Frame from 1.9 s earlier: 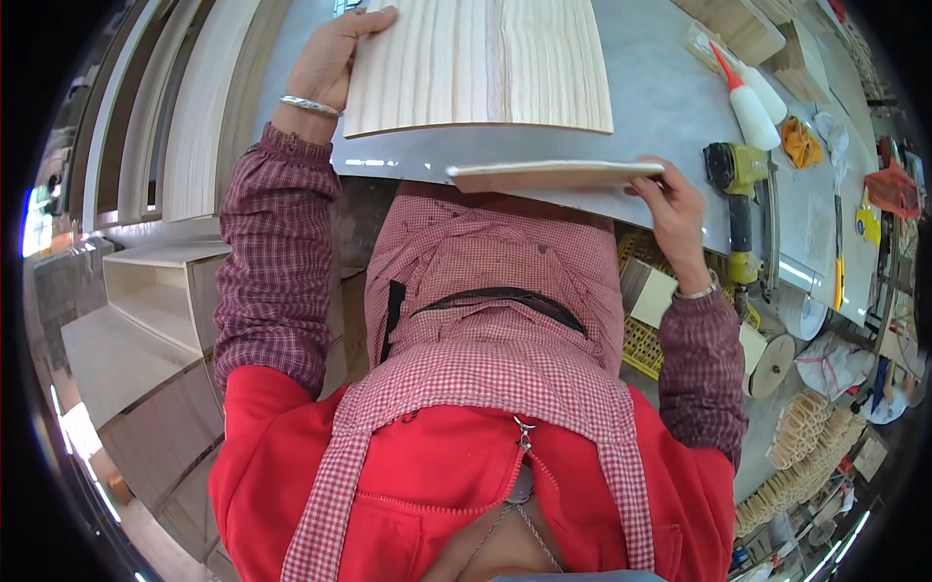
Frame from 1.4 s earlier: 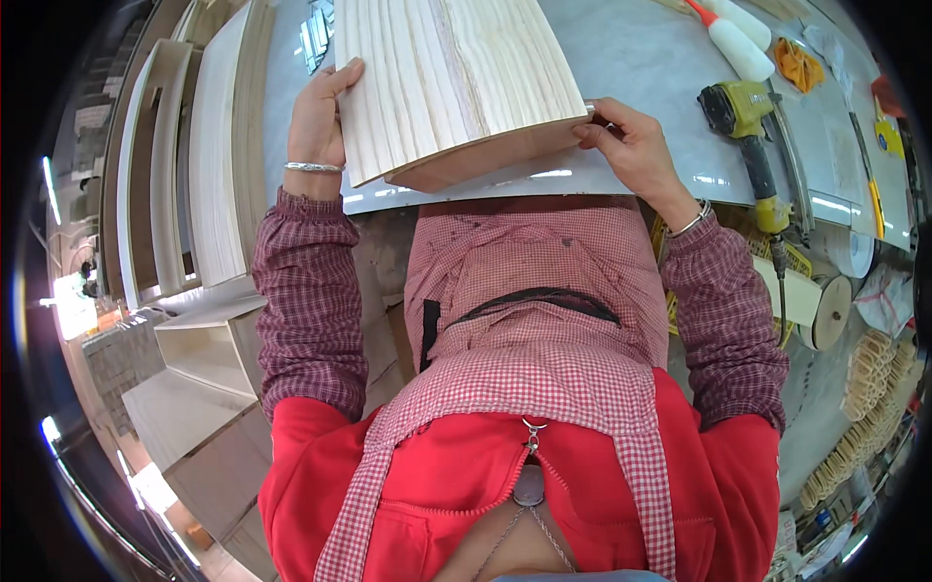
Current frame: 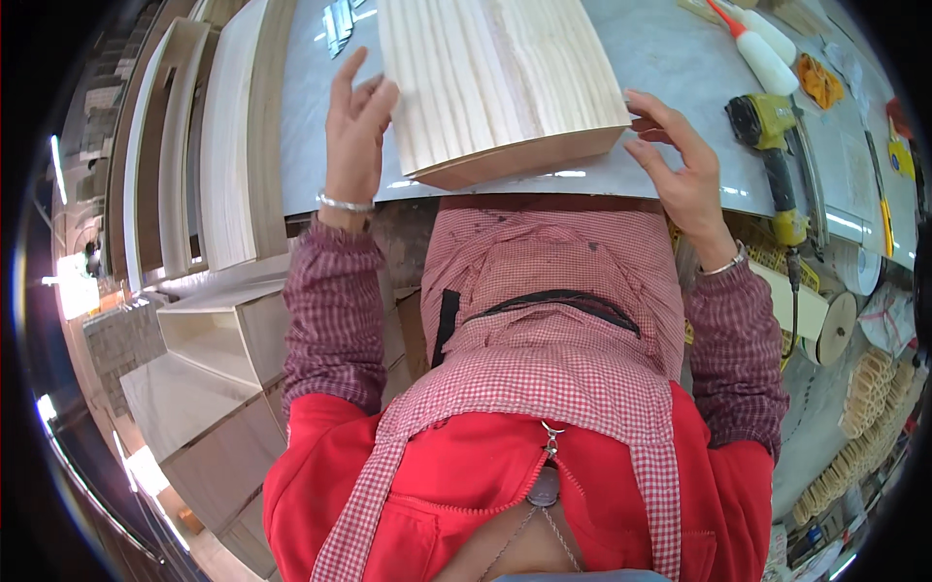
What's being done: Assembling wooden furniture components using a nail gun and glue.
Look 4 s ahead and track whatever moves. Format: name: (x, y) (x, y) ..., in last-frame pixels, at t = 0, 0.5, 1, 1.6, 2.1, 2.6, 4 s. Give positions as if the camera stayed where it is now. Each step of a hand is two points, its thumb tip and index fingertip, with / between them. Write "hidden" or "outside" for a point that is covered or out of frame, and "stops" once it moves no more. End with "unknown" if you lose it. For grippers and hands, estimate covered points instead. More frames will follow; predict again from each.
small wooden end panel: (517, 159) (523, 160) (528, 156) (528, 156) (531, 154) (533, 155) (543, 155)
left hand: (397, 93)/(378, 64) (443, 174)/(422, 126) (439, 170)/(423, 127) (441, 169)/(423, 126) (443, 167)/(426, 126) (444, 167)/(427, 126) (495, 151)/(503, 113)
right hand: (622, 137)/(616, 105) (626, 131)/(614, 108) (637, 137)/(634, 115) (636, 138)/(636, 127) (635, 140)/(635, 128) (638, 138)/(636, 125) (626, 134)/(614, 113)

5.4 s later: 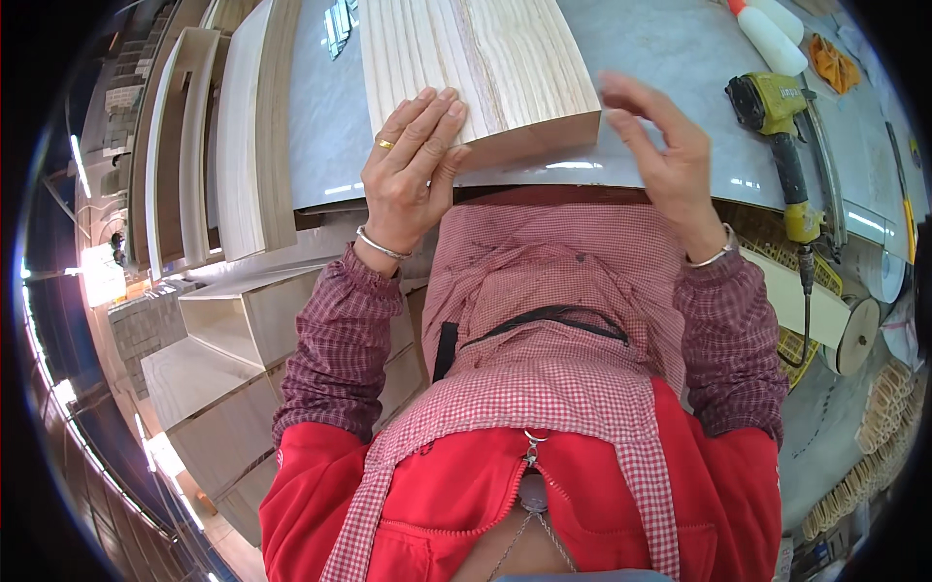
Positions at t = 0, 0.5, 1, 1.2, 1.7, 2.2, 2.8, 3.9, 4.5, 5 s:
long pale wooden board: (475, 58) (451, 74) (449, 79) (452, 80) (448, 81) (443, 81) (452, 74) (445, 56) (435, 53) (449, 45)
small wooden end panel: (521, 143) (501, 148) (500, 146) (504, 145) (502, 147) (499, 149) (507, 146) (491, 141) (482, 142) (498, 142)
yellow pneumatic nail gun: (783, 143) (768, 139) (758, 160) (706, 155) (657, 156) (625, 154) (570, 160) (499, 162) (460, 159) (506, 169)
right hand: (617, 116)/(610, 81) (764, 169)/(782, 138) (755, 180)/(759, 177) (702, 182)/(709, 184) (656, 181)/(673, 189) (634, 196)/(653, 205) (586, 207)/(609, 220) (538, 215)/(558, 225) (509, 221)/(532, 236) (549, 214)/(567, 223)

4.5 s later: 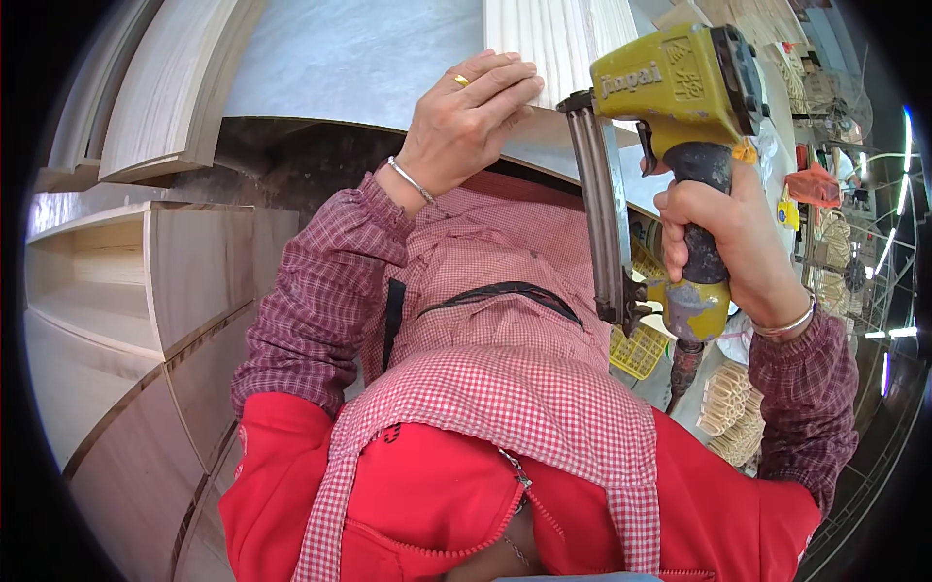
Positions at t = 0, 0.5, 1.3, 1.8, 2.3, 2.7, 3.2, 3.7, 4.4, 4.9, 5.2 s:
long pale wooden board: (559, 41) (562, 40) (564, 35) (564, 36) (565, 30) (570, 27) (588, 17) (586, 14) (469, 12) (438, 1) outside
small wooden end panel: (545, 128) (542, 133) (546, 128) (546, 129) (541, 125) (542, 124) (543, 130) (539, 131) (461, 140) (427, 158) hidden
yellow pneumatic nail gun: (690, 160) (689, 176) (692, 175) (694, 177) (693, 176) (692, 171) (682, 174) (679, 172) (715, 206) (707, 206) (710, 199)
left hand: (523, 99)/(536, 80) (514, 110)/(502, 103) (509, 103)/(504, 97) (507, 101)/(503, 98) (514, 74)/(504, 85) (535, 68)/(519, 81) (556, 77)/(533, 87) (556, 78)/(532, 91) (348, 72)/(368, 73) (354, 23)/(361, 34) (333, 17)/(340, 27)
right hand: (671, 205)/(671, 219) (674, 209)/(681, 218) (677, 212)/(676, 210) (677, 213)/(673, 205) (678, 212)/(679, 212) (675, 212)/(680, 217) (670, 216)/(670, 216) (668, 218)/(666, 215) (704, 231)/(720, 215) (695, 213)/(721, 210) (695, 207)/(720, 204)

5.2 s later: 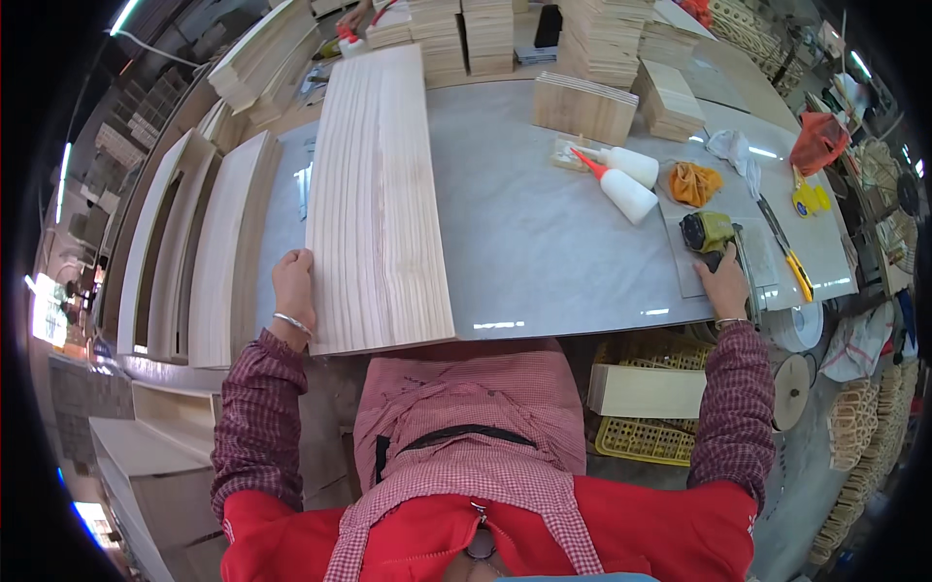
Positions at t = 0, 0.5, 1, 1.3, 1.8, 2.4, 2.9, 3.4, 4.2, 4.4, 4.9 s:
long pale wooden board: (374, 189) (446, 284) (451, 246) (439, 203) (408, 198) (404, 169) (404, 169) (431, 247) (447, 235) stops
small wooden end panel: (582, 111) (582, 111) (582, 111) (582, 111) (582, 111) (588, 118) (581, 103) (611, 238) (466, 327) (477, 309) (478, 311)
left hand: (308, 246)/(318, 249) (290, 250)/(296, 257) (358, 145)/(362, 125) (385, 219)/(380, 194) (469, 193)/(465, 169) (554, 127)/(540, 113) (536, 121)/(521, 99) (377, 267)/(358, 249) (361, 229)/(356, 202) (369, 228)/(370, 207) (380, 232)/(381, 211)
right hand: (704, 268)/(731, 248) (642, 216)/(649, 143) (596, 254)/(604, 271) (517, 224)/(524, 247) (496, 222)/(498, 224) (633, 137)/(639, 137) (643, 120)/(647, 122) (682, 242)/(675, 236) (537, 296)/(529, 286) (546, 286)/(539, 274) (543, 284)/(535, 273)

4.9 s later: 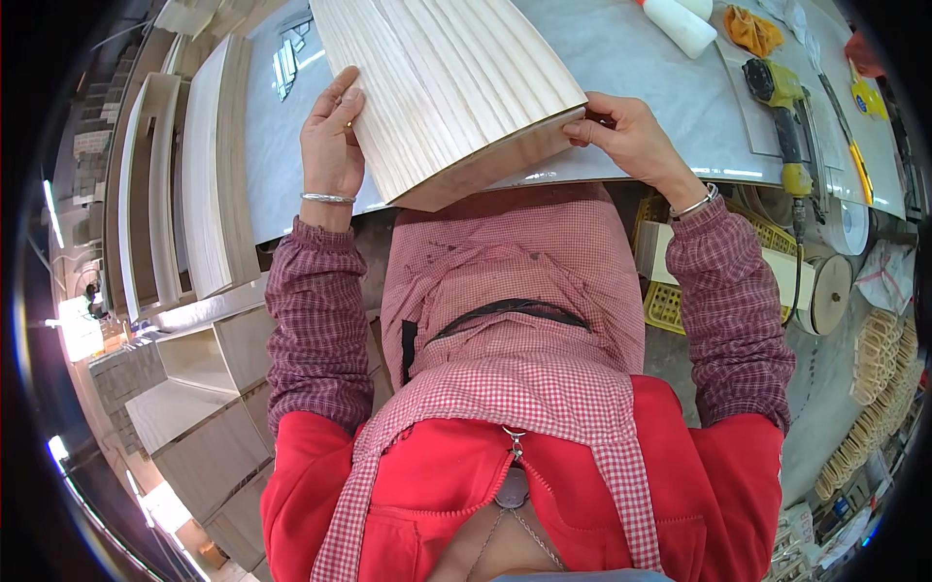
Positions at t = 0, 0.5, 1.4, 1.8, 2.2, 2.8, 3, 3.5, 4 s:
long pale wooden board: (444, 84) (440, 87) (457, 97) (463, 100) (463, 94) (459, 77) stops
small wooden end panel: (488, 166) (483, 169) (485, 167) (483, 169) (498, 165) (524, 155) stops
left hand: (356, 95)/(356, 72) (355, 98)/(354, 77) (364, 123)/(357, 97) (429, 202)/(405, 160) (428, 196)/(409, 165) (424, 194)/(407, 162) (424, 195)/(407, 163) (422, 195)/(405, 163) (429, 193)/(412, 157)
right hand: (571, 130)/(560, 117) (566, 131)/(561, 129) (579, 113)/(565, 89) (586, 117)/(570, 98) (592, 117)/(576, 97) (604, 124)/(602, 108) (603, 122)/(603, 109) (601, 121)/(602, 107) (597, 120)/(579, 96)

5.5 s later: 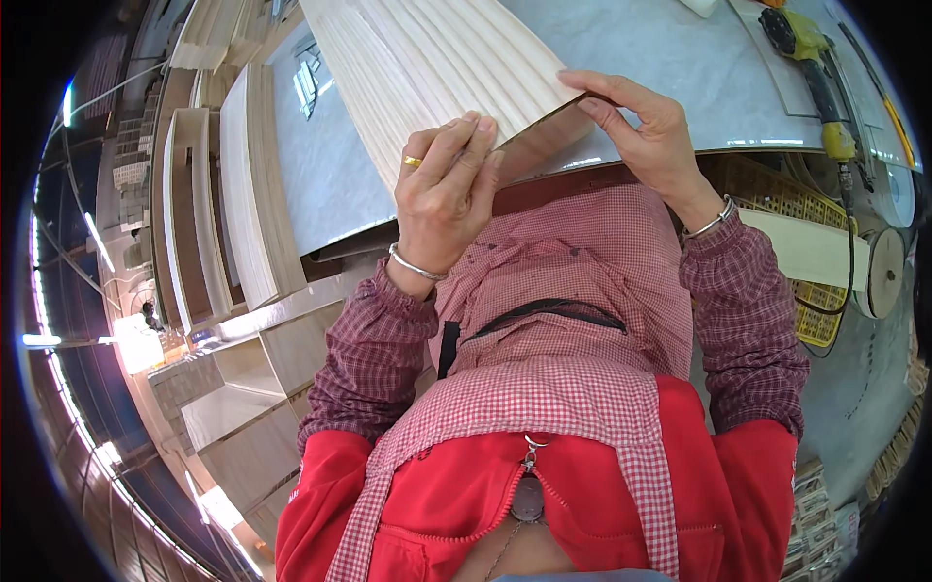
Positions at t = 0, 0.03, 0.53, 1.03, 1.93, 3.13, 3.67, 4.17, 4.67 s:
long pale wooden board: (440, 70) (439, 67) (439, 50) (439, 52) (412, 124) (426, 113) (425, 111) (445, 91) (452, 86)
yellow pneumatic nail gun: (814, 73) (814, 73) (814, 73) (814, 73) (798, 63) (625, 125) (614, 128) (586, 136) (586, 130)
small wooden end panel: (536, 145) (536, 144) (529, 147) (531, 146) (490, 169) (512, 155) (511, 154) (536, 141) (545, 133)
right hand: (588, 110)/(564, 83) (587, 109)/(565, 80) (580, 108)/(564, 75) (577, 109)/(556, 82) (805, 86)/(819, 71) (643, 169)/(656, 156) (642, 178)/(658, 175) (627, 194)/(643, 201) (627, 187)/(642, 200)

